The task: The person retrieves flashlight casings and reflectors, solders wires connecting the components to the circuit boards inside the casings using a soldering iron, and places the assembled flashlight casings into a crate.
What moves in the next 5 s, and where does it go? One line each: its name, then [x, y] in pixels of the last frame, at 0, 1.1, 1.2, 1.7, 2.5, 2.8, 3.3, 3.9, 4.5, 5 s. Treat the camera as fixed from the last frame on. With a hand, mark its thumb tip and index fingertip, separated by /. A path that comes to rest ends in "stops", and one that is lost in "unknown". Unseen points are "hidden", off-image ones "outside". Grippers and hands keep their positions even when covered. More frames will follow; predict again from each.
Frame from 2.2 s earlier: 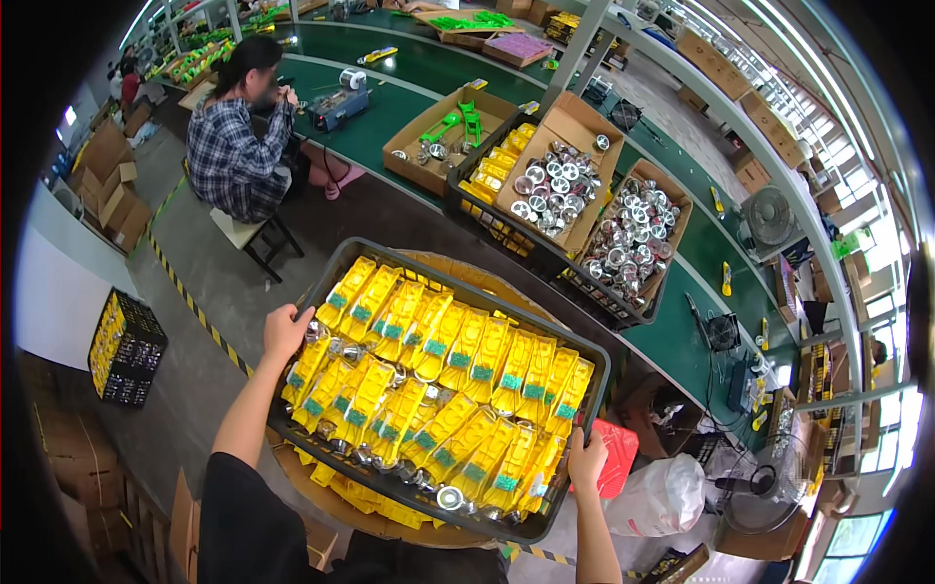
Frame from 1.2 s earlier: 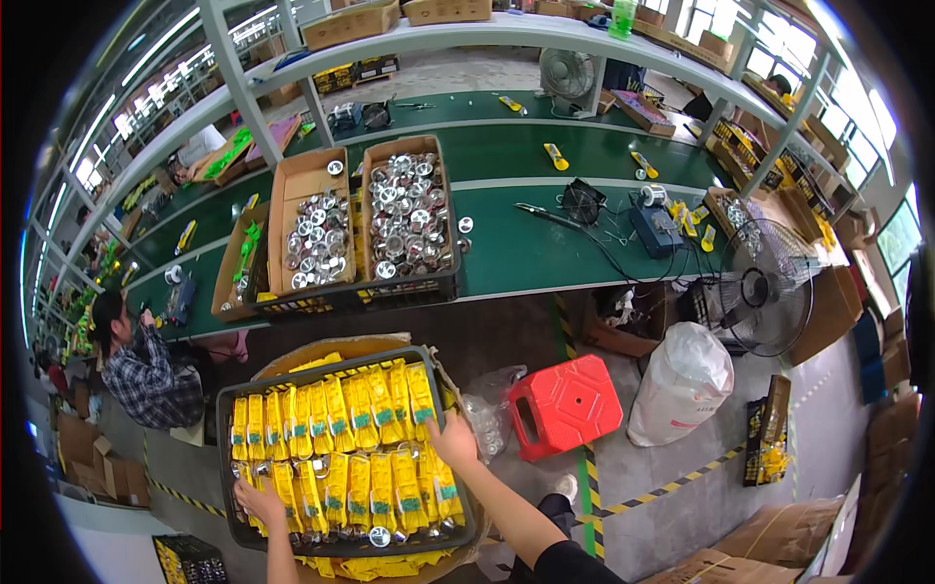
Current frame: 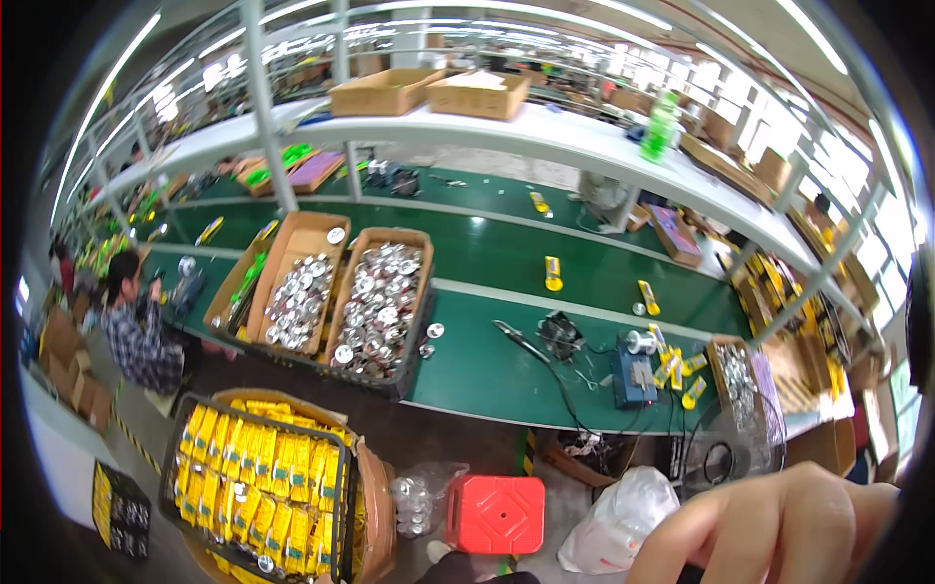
yellow flashlight casing with battery: [552, 273] [552, 273] [552, 273] [552, 273] [543, 284] [494, 323] [493, 354] [498, 360] stops
left hand: [342, 580]/[326, 571] outside outside [435, 514]/[427, 511] [453, 395]/[448, 399] [446, 394]/[441, 396] [430, 384]/[426, 390] [436, 450]/[422, 448] [440, 466]/[433, 470] [454, 454]/[449, 451]
right hand: outside [505, 451]/[497, 428] [506, 451]/[497, 429] [518, 450]/[505, 425] [537, 285]/[551, 283] [489, 336]/[506, 322] [493, 379]/[506, 362] [535, 453]/[549, 453] [547, 474]/[550, 470] [530, 457]/[538, 450]

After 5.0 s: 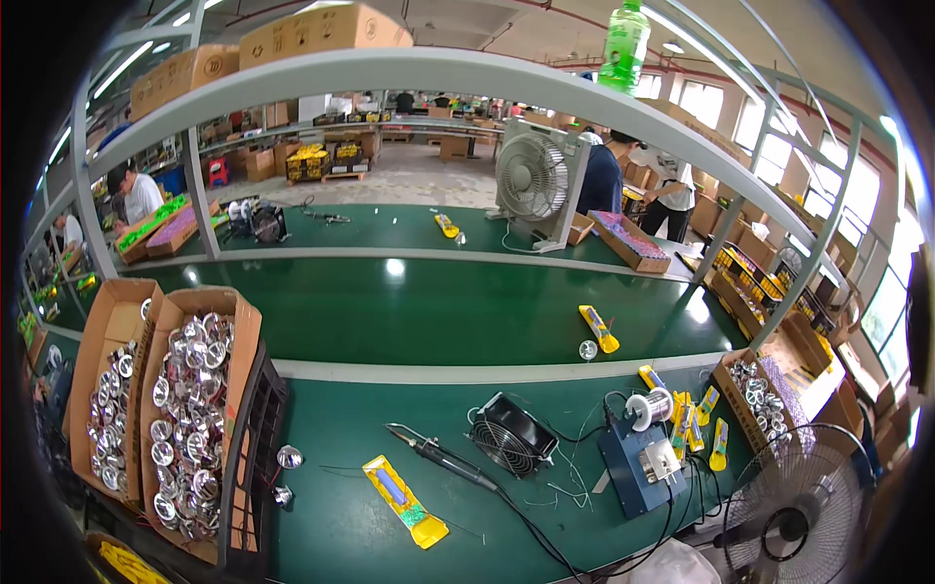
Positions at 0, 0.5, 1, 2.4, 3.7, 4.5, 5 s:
soldering iron: [446, 460] [446, 460] [446, 460] [489, 491] [531, 501] [509, 487] [511, 496]
silver reflector with wires: [283, 496] [283, 496] [283, 496] [283, 496] [361, 549] [360, 551] [403, 561]
left hand: outside outside outside [463, 514]/[467, 519] [372, 538]/[363, 532] [382, 571]/[383, 557] [420, 545]/[418, 544]
right hand: outside/[507, 574] outside [502, 528]/[498, 519] [531, 484]/[507, 477] [552, 498]/[542, 489] [526, 480]/[525, 475] [525, 494]/[536, 485]

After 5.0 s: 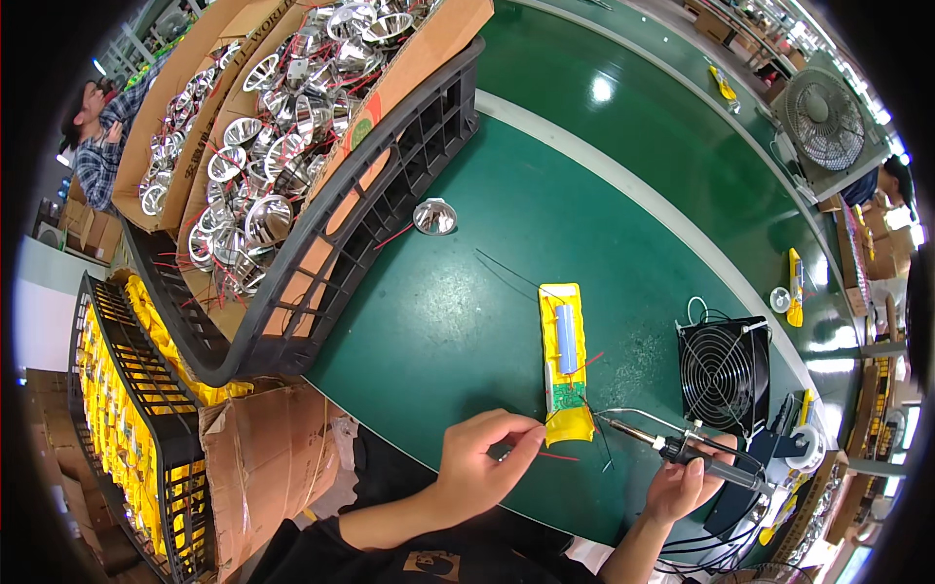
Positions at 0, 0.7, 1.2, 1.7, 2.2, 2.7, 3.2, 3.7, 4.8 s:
yellow flashlight casing with battery: [564, 362] [564, 362] [564, 362] [564, 362] [564, 362] [564, 362] [564, 362] [561, 364] [544, 377]
soldering iron: [687, 454] [675, 448] [660, 443] [655, 440] [658, 441] [663, 442] [674, 443] [695, 451] [680, 452]
silver reflector with wires: [504, 445] [537, 453] [539, 452] [539, 452] [540, 451] [541, 452] [538, 450] hidden [479, 455]
left hand: [540, 436]/[539, 433] [564, 436]/[553, 446] [567, 437]/[555, 446] [568, 436]/[554, 446] [566, 437]/[552, 448] [565, 436]/[553, 447] [566, 440]/[549, 444] [539, 432]/[534, 410] [512, 442]/[508, 433]
right hand: [699, 462]/[701, 448] [690, 461]/[690, 451] [669, 457]/[680, 441] [664, 453]/[676, 440] [667, 454]/[679, 439] [680, 457]/[686, 441] [692, 457]/[694, 439] [710, 461]/[717, 441] [696, 462]/[701, 450]

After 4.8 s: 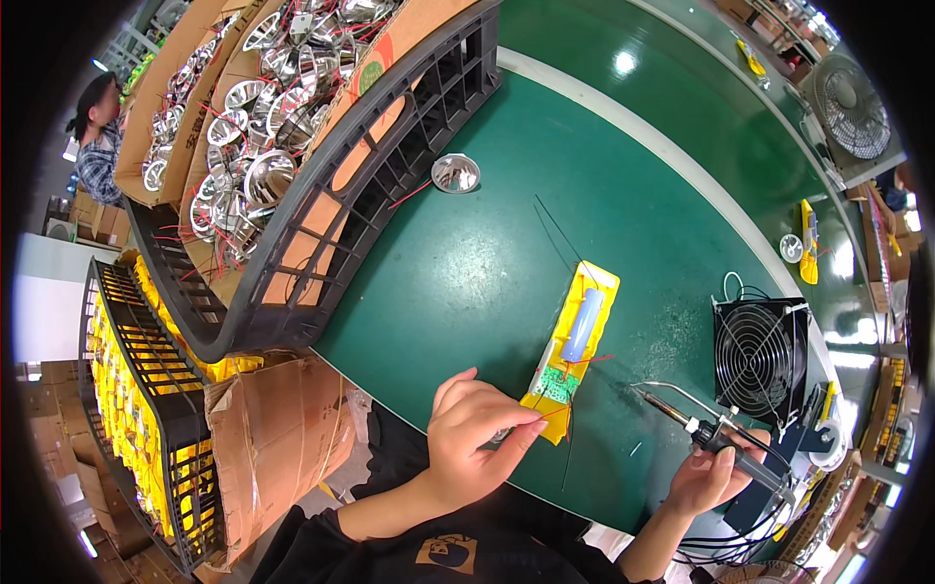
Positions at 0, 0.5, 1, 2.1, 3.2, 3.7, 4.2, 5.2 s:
yellow flashlight casing with battery: [573, 350] [573, 350] [573, 350] [573, 350] [636, 86] [640, 57] [615, 43] [615, 43]
soldering iron: [713, 439] [689, 445] [667, 449] [689, 448] [662, 496] [663, 490] [679, 491] [687, 500]
silver reflector with wires: [500, 435] hidden hidden hidden hidden hidden [590, 63] [590, 63]
left hand: [537, 421]/[533, 412] [542, 422]/[536, 422] [536, 426]/[533, 426] [536, 424]/[532, 426] [617, 120]/[605, 84] [630, 88]/[613, 47] [844, 397]/[858, 366] unknown
right hand: [727, 452]/[731, 438] [704, 462]/[711, 444] [672, 462]/[695, 445] [703, 462]/[712, 448] [656, 493]/[664, 489] [659, 479]/[665, 476] [680, 489]/[683, 484] [688, 502]/[694, 499]

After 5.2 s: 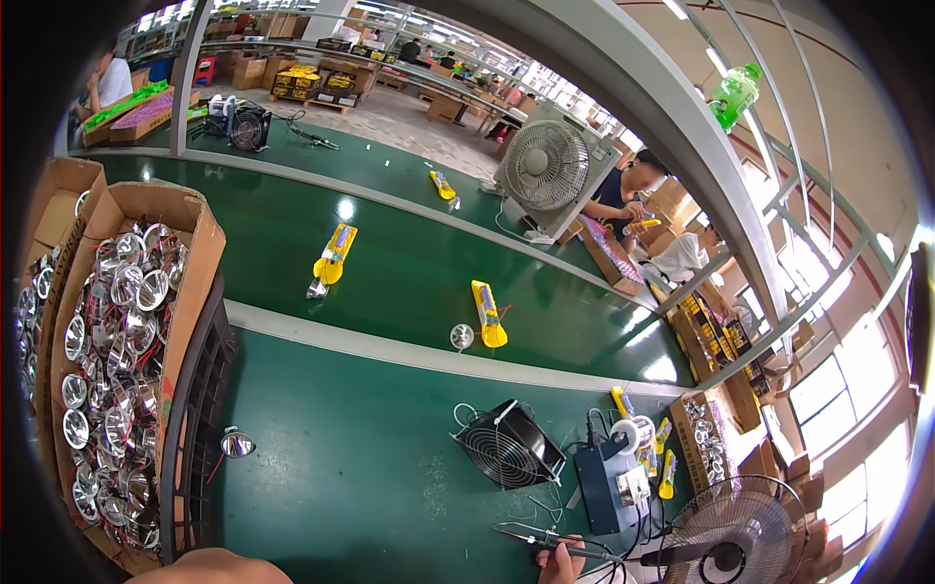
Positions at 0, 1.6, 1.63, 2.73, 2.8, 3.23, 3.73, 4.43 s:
soldering iron: [555, 545] [535, 520] [534, 516] hidden hidden hidden [436, 474] [426, 460]
cardboard tray of reflectors: [47, 270] [47, 270] [47, 270] hidden [36, 311] [38, 299] hidden hidden
right hand: [556, 546]/[560, 540] [565, 535]/[559, 530] [565, 535]/[560, 532] [545, 529]/[537, 529] [548, 526]/[540, 526] [553, 521]/[540, 517] [477, 499]/[466, 510] [466, 479]/[440, 486]

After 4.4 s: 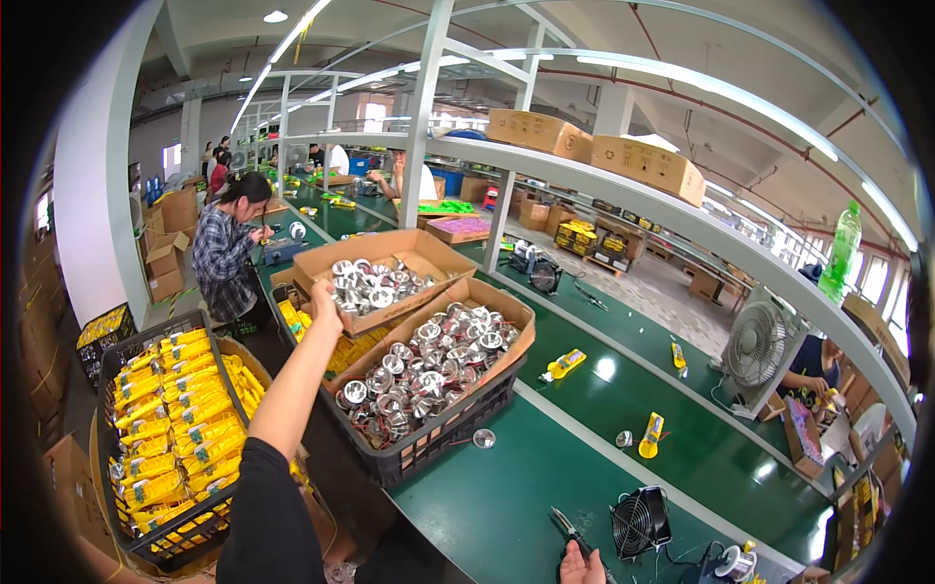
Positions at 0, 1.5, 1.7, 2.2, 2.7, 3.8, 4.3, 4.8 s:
cardboard tray of reflectors: [386, 280] [659, 190] [717, 176] [739, 204] [751, 208] stops
bunch of yellow flashlight casings: hidden hidden hidden hidden hidden [328, 314] [309, 305] [365, 275]
left hand: [328, 281]/[334, 281] [527, 119]/[572, 151] [709, 132]/[695, 160] [775, 193]/[716, 203] [744, 215]/[729, 218] [357, 309]/[322, 308] [322, 303]/[306, 308] [355, 285]/[364, 278]
right hand: [597, 548]/[578, 544] [561, 517]/[567, 493] [582, 544]/[588, 526] outside outside outside outside outside

